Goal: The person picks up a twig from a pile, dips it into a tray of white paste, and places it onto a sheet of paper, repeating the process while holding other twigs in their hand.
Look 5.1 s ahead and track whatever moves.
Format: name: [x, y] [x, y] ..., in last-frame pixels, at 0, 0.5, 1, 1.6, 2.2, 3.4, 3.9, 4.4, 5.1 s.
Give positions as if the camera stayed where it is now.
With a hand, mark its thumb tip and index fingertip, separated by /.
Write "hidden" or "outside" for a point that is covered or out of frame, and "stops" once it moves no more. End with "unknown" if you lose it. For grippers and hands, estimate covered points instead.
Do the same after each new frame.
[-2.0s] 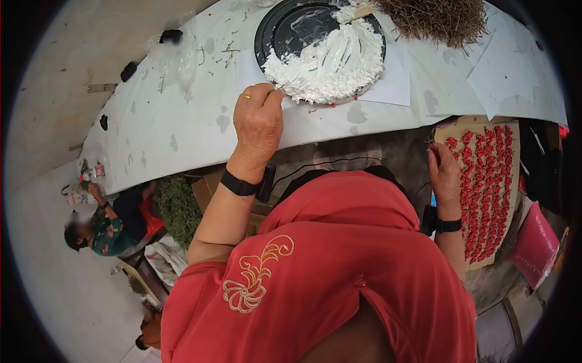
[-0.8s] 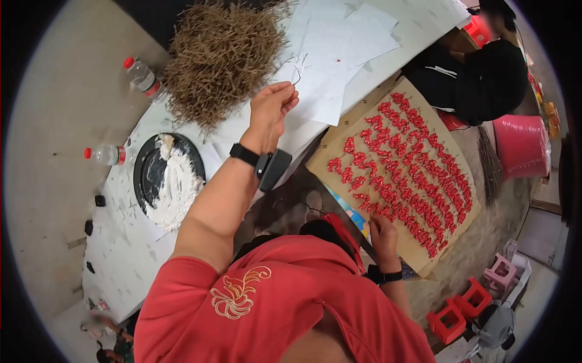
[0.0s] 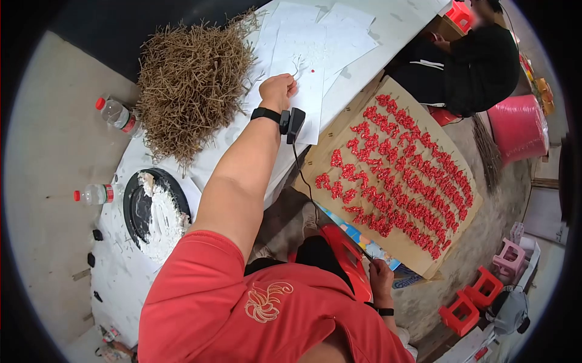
small forked twig: [297, 67] [298, 67] [298, 67] [298, 67] [298, 62] [224, 143] hidden hidden hidden
small forked twig: [367, 255] [360, 233] [235, 219] [194, 265] [185, 282] [152, 254] [154, 286] [161, 260] [161, 256]
left hand: [292, 76]/[290, 75] [303, 127]/[306, 121] [239, 230]/[245, 228] [201, 275]/[202, 274] [198, 292]/[199, 291] [172, 263]/[173, 259] [159, 287]/[162, 285] [158, 297]/[159, 290] [161, 307]/[161, 300]
right hand: [372, 265]/[373, 263] [360, 244]/[362, 241] [239, 220]/[238, 213] [294, 90]/[291, 81] [306, 76]/[304, 75] [187, 268]/[180, 262] [163, 294]/[158, 292] [173, 265]/[170, 263] [172, 260]/[169, 259]

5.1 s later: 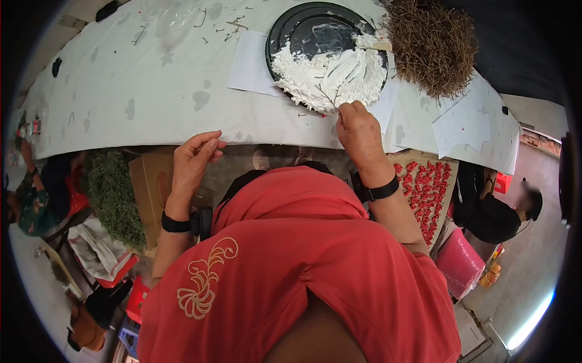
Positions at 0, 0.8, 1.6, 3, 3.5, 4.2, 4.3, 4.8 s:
small forked twig: [329, 97] [333, 102] [335, 101] [339, 100] [342, 103] [346, 96] [349, 85] [341, 103]
right hand: [344, 117]/[344, 113] [348, 121]/[343, 115] [353, 112]/[353, 110] [345, 113]/[346, 109] [354, 115]/[353, 110] [361, 110]/[359, 102] [366, 107]/[366, 101] [356, 110]/[356, 108]

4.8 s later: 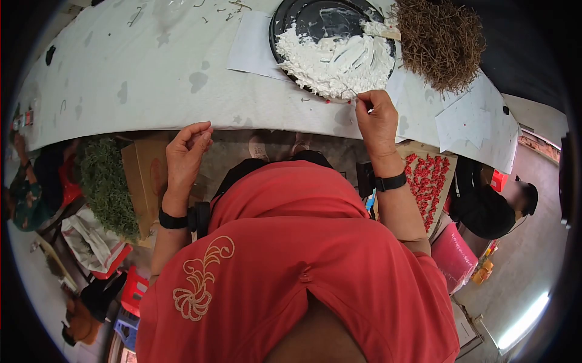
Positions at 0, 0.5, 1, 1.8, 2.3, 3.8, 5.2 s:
small forked twig: [348, 89] [359, 85] [348, 97] [340, 85] [341, 83] [457, 120] hidden
left hand: [208, 134]/[208, 122] [204, 133]/[204, 120] [202, 133]/[201, 120] [200, 136]/[197, 125] [200, 132]/[199, 122] [195, 124]/[195, 116] [319, 123]/[313, 109]
right hand: [363, 97]/[364, 95] [371, 96]/[373, 92] [362, 112]/[362, 106] [362, 97]/[357, 91] [359, 92]/[359, 89] [457, 132]/[458, 132] [473, 122]/[472, 121]

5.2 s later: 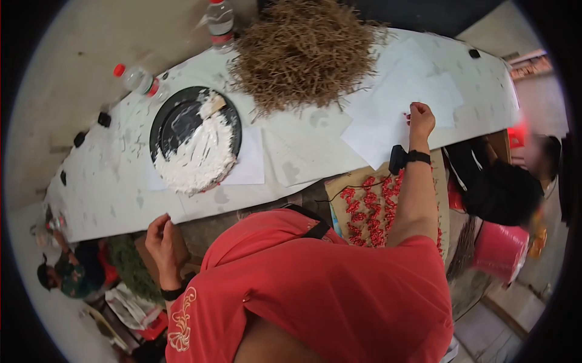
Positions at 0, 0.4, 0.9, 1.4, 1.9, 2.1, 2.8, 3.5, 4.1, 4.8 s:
small bunch of brown twigs: hidden hidden [331, 95] [310, 121] [295, 138] [293, 140] [285, 133] [292, 144] [286, 148] [286, 154]
left hand: [168, 223]/[164, 215] [166, 226]/[163, 218] [211, 177]/[215, 169] [307, 133]/[300, 122] [293, 134]/[295, 133] [294, 139]/[296, 136] [292, 131]/[291, 128] [296, 141]/[296, 140] [292, 146]/[290, 140] [286, 142]/[283, 140]
right hand: [410, 105]/[409, 104] [319, 79]/[334, 71] [329, 95]/[332, 94] [314, 135]/[311, 134] [313, 125]/[318, 121] [308, 106]/[318, 102] [295, 150]/[293, 144] [335, 146]/[337, 144] [291, 140]/[292, 137] [305, 131]/[307, 131]

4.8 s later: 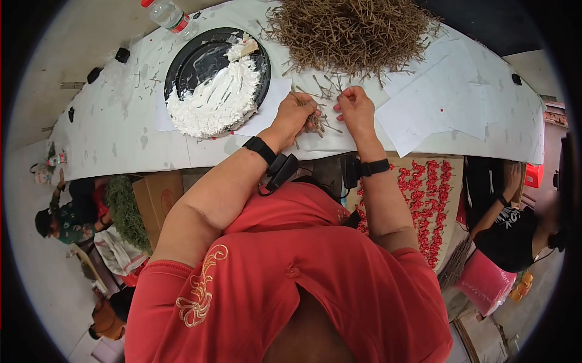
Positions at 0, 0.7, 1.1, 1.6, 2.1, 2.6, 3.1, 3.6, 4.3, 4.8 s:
small bunch of brown twigs: [314, 115] [317, 108] [311, 108] [195, 112] [118, 199] [127, 203] [128, 204] [130, 204] hidden hidden
small forked twig: hidden hidden hidden [258, 112] [191, 120] [181, 121] [193, 126] [195, 129] [183, 131] [182, 128]
left hand: [317, 102]/[313, 100] [319, 96]/[322, 99] [313, 90]/[315, 93] [188, 96]/[199, 93] [112, 192]/[115, 189] [122, 196]/[124, 194] stops
right hand: [339, 97]/[341, 96] [325, 108]/[324, 106] [318, 114]/[317, 111] [269, 117]/[268, 113] [200, 125]/[198, 121] [192, 124]/[188, 121] [200, 132]/[199, 129] [204, 135]/[200, 132] [193, 130]/[189, 129] [192, 130]/[189, 129]

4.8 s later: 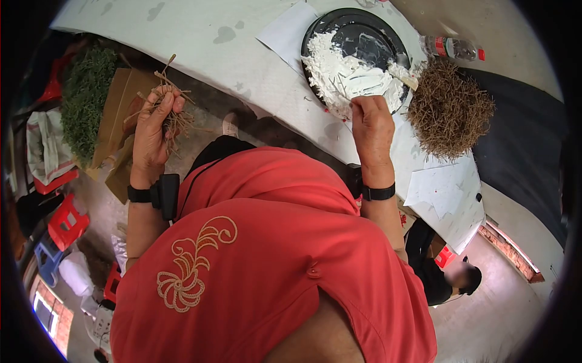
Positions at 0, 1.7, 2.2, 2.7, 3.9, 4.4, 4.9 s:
small forked twig: [342, 90] [338, 94] [348, 90] [356, 87] [364, 87] [347, 98] [350, 95]
right hand: [356, 105]/[356, 102] [353, 113]/[350, 107] [359, 109]/[358, 105] [362, 107]/[361, 104] [377, 106]/[379, 101] [360, 110]/[362, 107] [362, 110]/[362, 106]

